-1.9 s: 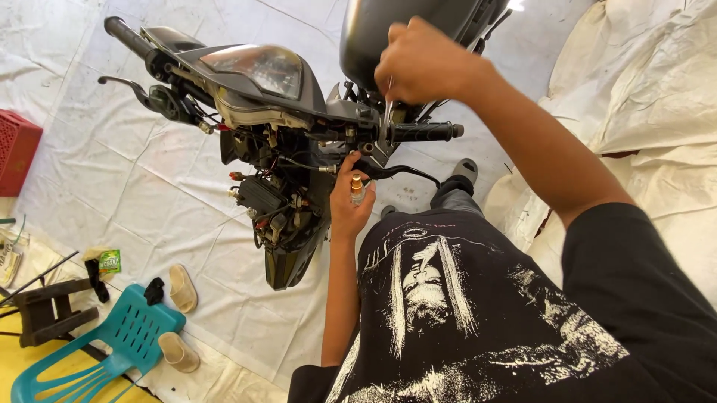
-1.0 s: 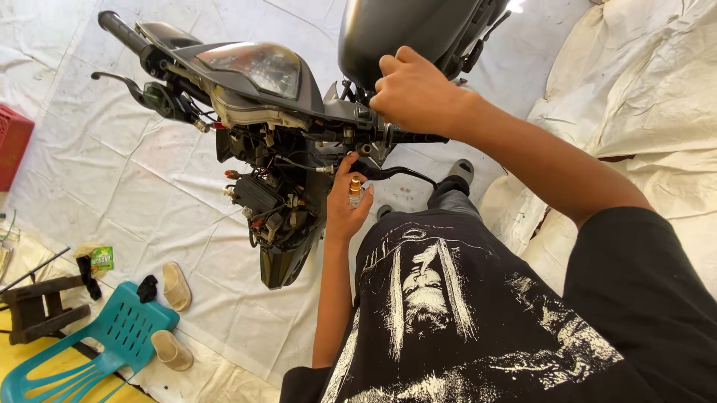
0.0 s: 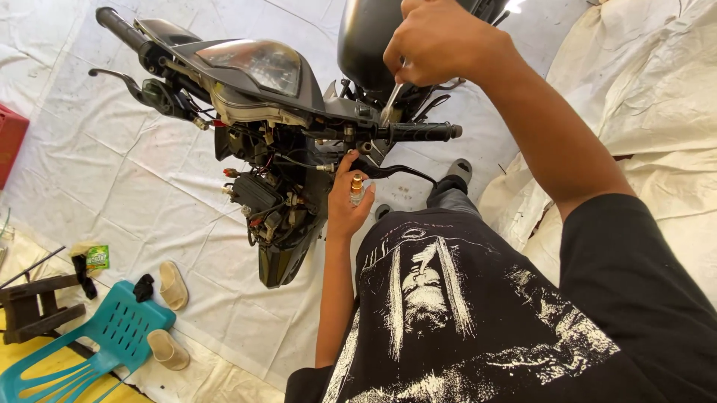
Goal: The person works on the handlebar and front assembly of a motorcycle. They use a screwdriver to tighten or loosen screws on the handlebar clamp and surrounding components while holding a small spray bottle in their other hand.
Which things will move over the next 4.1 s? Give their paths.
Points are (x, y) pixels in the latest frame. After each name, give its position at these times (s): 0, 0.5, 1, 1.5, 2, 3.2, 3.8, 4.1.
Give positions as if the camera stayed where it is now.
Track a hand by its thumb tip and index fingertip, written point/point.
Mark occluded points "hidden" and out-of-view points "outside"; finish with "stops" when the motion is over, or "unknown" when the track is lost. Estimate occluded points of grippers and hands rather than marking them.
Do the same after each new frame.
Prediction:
small clear spray bottle with gold top: (357, 188) (357, 187) (357, 173) (360, 161) (361, 169) stops
silver metal wrench: (393, 96) (383, 112) hidden hidden hidden (357, 102) (357, 101) (356, 95)
left hand: (374, 190)/(366, 181) (375, 187)/(367, 178) (374, 166)/(365, 164) (375, 151)/(366, 150) (376, 155)/(363, 156) (376, 156)/(361, 156) (375, 157)/(351, 153) (377, 157)/(358, 154)
right hand: (402, 77)/(402, 76) (394, 98)/(403, 89) (369, 88)/(378, 87) (357, 62)/(364, 53) (360, 85)/(370, 73) (359, 79)/(353, 82) (353, 97)/(353, 88) (349, 77)/(354, 73)

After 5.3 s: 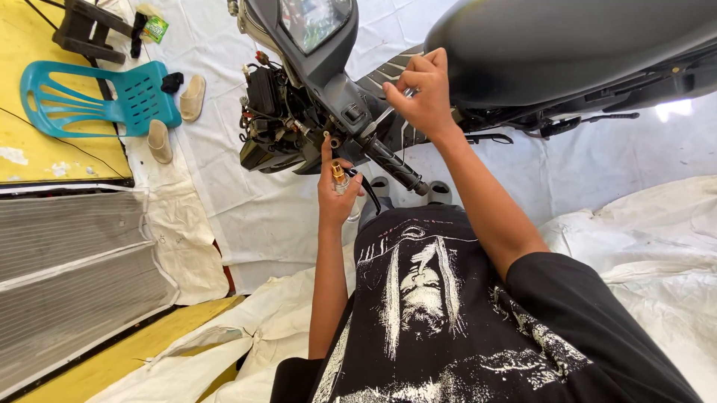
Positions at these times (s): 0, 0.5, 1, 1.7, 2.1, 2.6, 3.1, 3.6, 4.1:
small clear spray bottle with gold top: (339, 177) (338, 175) (340, 176) (340, 181) (341, 182) (340, 183) (344, 210) (346, 225) (343, 221)
silver metal wrench: (385, 113) (385, 112) (381, 118) (381, 115) (371, 132) (378, 123) (405, 150) (399, 175) (419, 195)
left hand: (360, 178)/(351, 172) (359, 177)/(343, 161) (361, 175)/(351, 169) (361, 179)/(351, 165) (364, 180)/(352, 175) (362, 185)/(344, 160) (361, 218)/(356, 207) (355, 232)/(353, 219) (360, 222)/(353, 203)
right hand: (385, 89)/(398, 102) (388, 86)/(403, 99) (382, 90)/(397, 102) (383, 89)/(397, 95) (381, 95)/(396, 102) (383, 92)/(395, 98) (410, 121)/(422, 135) (395, 154)/(409, 166) (419, 194)/(440, 218)

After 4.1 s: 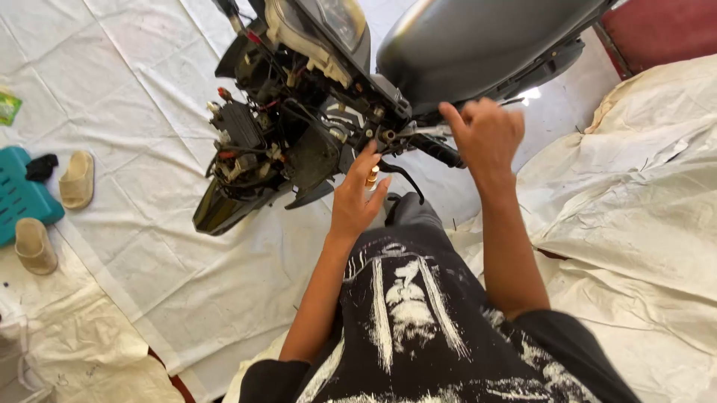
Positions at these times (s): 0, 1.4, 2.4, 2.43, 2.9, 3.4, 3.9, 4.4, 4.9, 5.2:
small clear spray bottle with gold top: (371, 179) (375, 149) (354, 178) (358, 177) (371, 176) (368, 172) stops
silver metal wrench: (435, 131) (419, 144) (401, 137) (403, 131) (407, 133) (414, 137) (401, 140) (402, 147) stops
left hand: (387, 175)/(378, 153) (395, 142)/(385, 121) (376, 173)/(362, 148) (379, 174)/(367, 148) (384, 178)/(382, 154) (381, 176)/(380, 161) (377, 176)/(370, 146) (378, 175)/(377, 161) (385, 173)/(372, 148) (390, 169)/(373, 148)
right hand: (436, 126)/(458, 148) (432, 170)/(427, 148) (414, 161)/(407, 133) (415, 162)/(410, 136) (418, 162)/(412, 139) (424, 167)/(420, 149) (414, 166)/(407, 148) (408, 173)/(402, 158) (407, 172)/(402, 157) (412, 174)/(409, 156)

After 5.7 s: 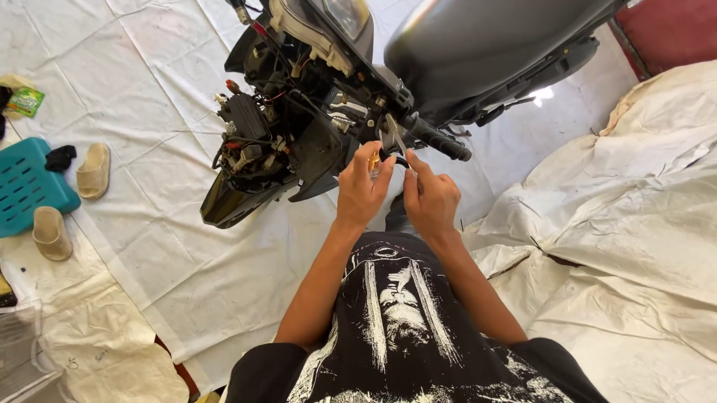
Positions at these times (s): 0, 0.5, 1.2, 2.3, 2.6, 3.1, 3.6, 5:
small clear spray bottle with gold top: (374, 168) (370, 158) (367, 161) (358, 161) (359, 166) (365, 164) stops
left hand: (393, 160)/(380, 143) (386, 151)/(372, 134) (387, 153)/(369, 135) (373, 153)/(358, 136) (369, 158)/(363, 144) (368, 157)/(371, 142) (367, 158)/(371, 142) (368, 163)/(373, 147)

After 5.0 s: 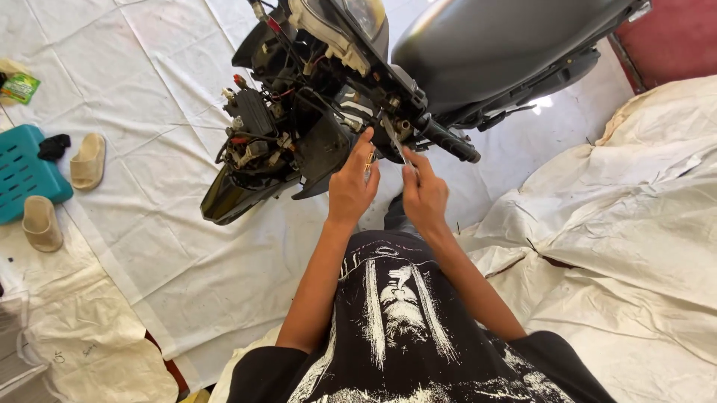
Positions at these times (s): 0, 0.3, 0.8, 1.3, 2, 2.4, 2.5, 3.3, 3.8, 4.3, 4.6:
small clear spray bottle with gold top: (369, 166) (368, 168) (362, 169) (358, 162) (356, 156) (354, 149) (350, 151) (356, 147) (348, 155) (350, 147) (347, 145)
silver metal wrench: (398, 147) (395, 144) (396, 140) (392, 126) (386, 118) (382, 115) (382, 114) (404, 122) (412, 137) (397, 136) (392, 137)
left hand: (370, 162)/(376, 146) (370, 162)/(375, 146) (370, 163)/(372, 140) (372, 167)/(365, 147) (375, 146)/(357, 134) (373, 142)/(352, 130) (370, 146)/(352, 131) (375, 165)/(374, 139) (367, 163)/(367, 144) (367, 154)/(362, 134) (366, 153)/(360, 135)
right hand: (406, 170)/(401, 152) (403, 165)/(400, 155) (398, 166)/(395, 161) (384, 155)/(370, 160) (385, 144)/(374, 153) (377, 145)/(366, 152) (376, 140)/(365, 147) (391, 148)/(381, 150) (402, 160)/(388, 164) (393, 158)/(382, 166) (386, 157)/(376, 170)

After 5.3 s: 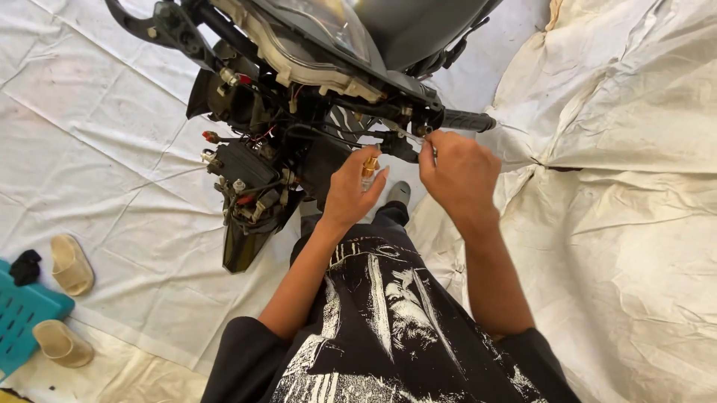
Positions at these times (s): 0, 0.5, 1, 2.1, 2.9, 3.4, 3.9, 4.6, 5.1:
small clear spray bottle with gold top: (367, 172) (351, 168) (358, 159) (353, 146) (364, 148) (366, 151) (363, 150) stops
silver metal wrench: (412, 138) (412, 152) (423, 154) (432, 158) (412, 168) (424, 156) (420, 161) stops
left hand: (386, 169)/(378, 151) (370, 160)/(361, 148) (372, 159)/(367, 141) (365, 149)/(365, 132) (378, 153)/(378, 133) (379, 153)/(380, 134) (375, 155)/(374, 136) stops
right hand: (432, 146)/(432, 143) (439, 156)/(439, 165) (438, 171)/(444, 183) (424, 185)/(424, 184) (406, 187)/(404, 189) (419, 177)/(413, 182) (417, 181)/(410, 186) (440, 169)/(449, 183) (429, 177)/(441, 192)

